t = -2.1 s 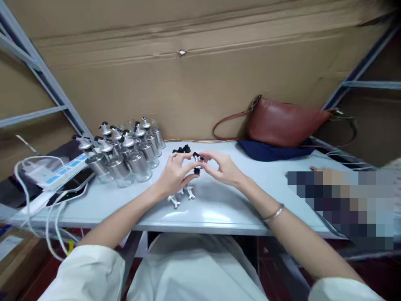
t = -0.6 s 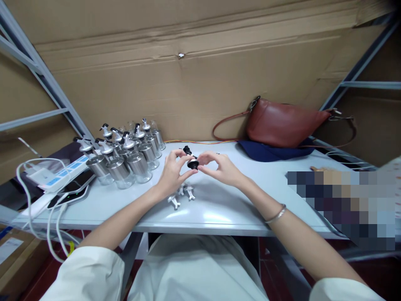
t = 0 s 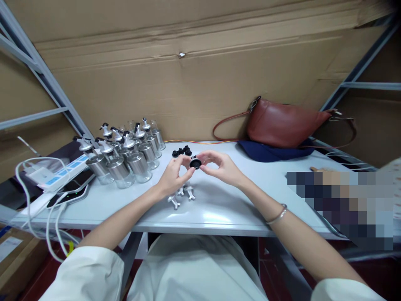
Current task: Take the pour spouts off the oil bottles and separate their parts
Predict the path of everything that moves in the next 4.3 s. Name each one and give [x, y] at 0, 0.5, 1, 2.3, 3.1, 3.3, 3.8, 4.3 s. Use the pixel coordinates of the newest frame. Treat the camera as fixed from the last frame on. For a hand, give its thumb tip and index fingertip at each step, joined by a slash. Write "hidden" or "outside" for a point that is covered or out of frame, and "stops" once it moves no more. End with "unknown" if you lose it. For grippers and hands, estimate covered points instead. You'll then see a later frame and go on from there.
silver pour spout with black stopper and lever: [195, 163] [194, 167] [195, 162] [197, 166] [203, 153] [205, 151] [218, 141] [235, 134]
glass oil bottle with steel sleeve: hidden hidden hidden hidden hidden hidden [128, 77] [207, 161]
left hand: [193, 169]/[192, 164] [189, 174]/[192, 166] [194, 171]/[194, 159] [194, 171]/[194, 160] [134, 132]/[136, 130] [133, 140]/[133, 136] [128, 32]/[114, 24] [217, 146]/[210, 135]
right hand: [200, 168]/[197, 160] [200, 173]/[195, 165] [200, 169]/[199, 161] [196, 173]/[190, 162] [203, 160]/[198, 158] [203, 158]/[199, 157] [215, 146]/[211, 145] [233, 144]/[225, 138]

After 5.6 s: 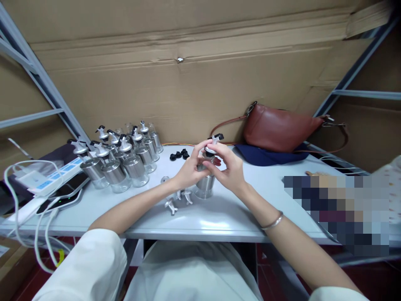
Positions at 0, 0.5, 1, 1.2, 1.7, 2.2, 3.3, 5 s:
silver pour spout with black stopper and lever: [212, 146] [209, 148] [209, 150] [209, 150] [207, 149] [207, 151] [206, 154] hidden
left hand: [217, 170]/[212, 142] [214, 169]/[205, 149] [215, 168]/[204, 151] [214, 168]/[204, 152] [215, 164]/[203, 150] [208, 145]/[215, 151] [205, 150]/[214, 165] unknown
right hand: [205, 162]/[206, 146] [205, 161]/[203, 149] [205, 161]/[202, 152] [205, 161]/[203, 152] [204, 171]/[209, 150] [202, 171]/[207, 152] [203, 166]/[203, 155] [210, 157]/[206, 147]

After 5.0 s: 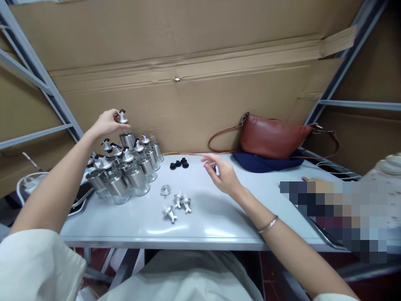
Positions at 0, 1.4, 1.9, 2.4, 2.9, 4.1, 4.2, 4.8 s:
silver pour spout body: [165, 191] [167, 187] [192, 181] [193, 182] [192, 180] [191, 182] [191, 182] [194, 184]
right hand: [206, 165]/[203, 157] [192, 189]/[193, 188] [198, 176]/[197, 177] [196, 177]/[193, 177] [197, 175]/[195, 177] [233, 184]/[231, 187] [232, 185]/[232, 188] [236, 186]/[231, 188]

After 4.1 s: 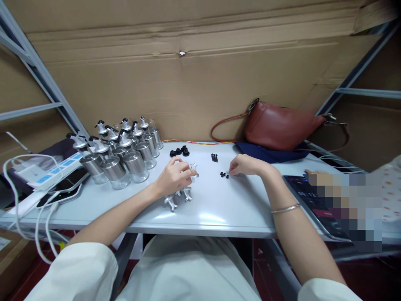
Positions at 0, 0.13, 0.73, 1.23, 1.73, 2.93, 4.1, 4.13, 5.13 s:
small black spout cap: [227, 176] [227, 176] [227, 176] [226, 175] [216, 171] [205, 168] stops
right hand: [234, 174]/[232, 176] [233, 175]/[232, 177] [237, 176]/[232, 178] [231, 178]/[230, 179] [219, 175]/[222, 171] [205, 173]/[204, 170] [203, 167]/[205, 168] stops

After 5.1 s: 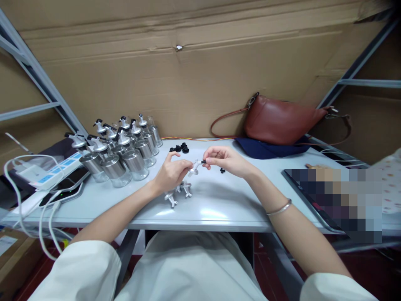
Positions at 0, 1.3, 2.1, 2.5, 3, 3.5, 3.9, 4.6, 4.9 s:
silver pour spout body: [195, 166] [197, 170] [198, 168] [197, 168] [208, 153] [200, 155] stops
small black spout cap: [204, 161] [203, 166] [203, 165] [209, 158] [216, 149] [210, 155] stops
black ribbed stopper: [172, 150] [172, 150] [172, 150] [173, 152] [183, 154] [190, 159] [189, 156] stops
left hand: [187, 167]/[192, 168] [189, 170]/[194, 171] [168, 155]/[171, 145] [171, 155]/[174, 153] [179, 153]/[179, 154] [189, 157]/[186, 157] [187, 154]/[185, 156] [186, 155]/[185, 155] [186, 156]/[187, 153]
right hand: [205, 161]/[205, 161] [205, 168]/[196, 167] [202, 166]/[199, 166] [202, 165]/[199, 165] [214, 150]/[211, 150] [209, 155]/[205, 152] [207, 156]/[203, 153] stops

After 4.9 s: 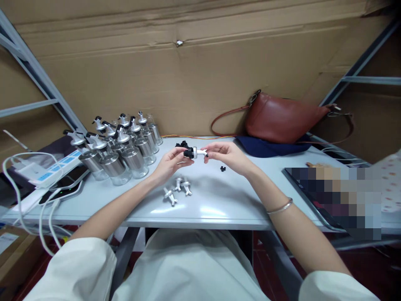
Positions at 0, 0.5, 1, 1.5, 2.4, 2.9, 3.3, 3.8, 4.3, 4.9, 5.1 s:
black ribbed stopper: [189, 153] [193, 159] [194, 160] [195, 161] [197, 163] [194, 163] [195, 163] [194, 166] [194, 168] [194, 168] [194, 164]
left hand: [186, 154]/[187, 151] [191, 163]/[195, 152] [194, 165]/[194, 157] [195, 164]/[195, 158] [196, 167]/[195, 161] [196, 168]/[195, 161] [196, 168]/[194, 162] [196, 171]/[193, 164] [192, 175]/[192, 167] [193, 172]/[195, 166] [193, 168]/[193, 158]
right hand: [206, 155]/[201, 152] [204, 156]/[195, 154] [197, 162]/[195, 156] [198, 164]/[197, 157] [197, 169]/[198, 160] [196, 167]/[199, 161] [196, 168]/[198, 161] [195, 170]/[198, 163] [198, 174]/[198, 166] [196, 172]/[200, 165] [196, 167]/[202, 162]

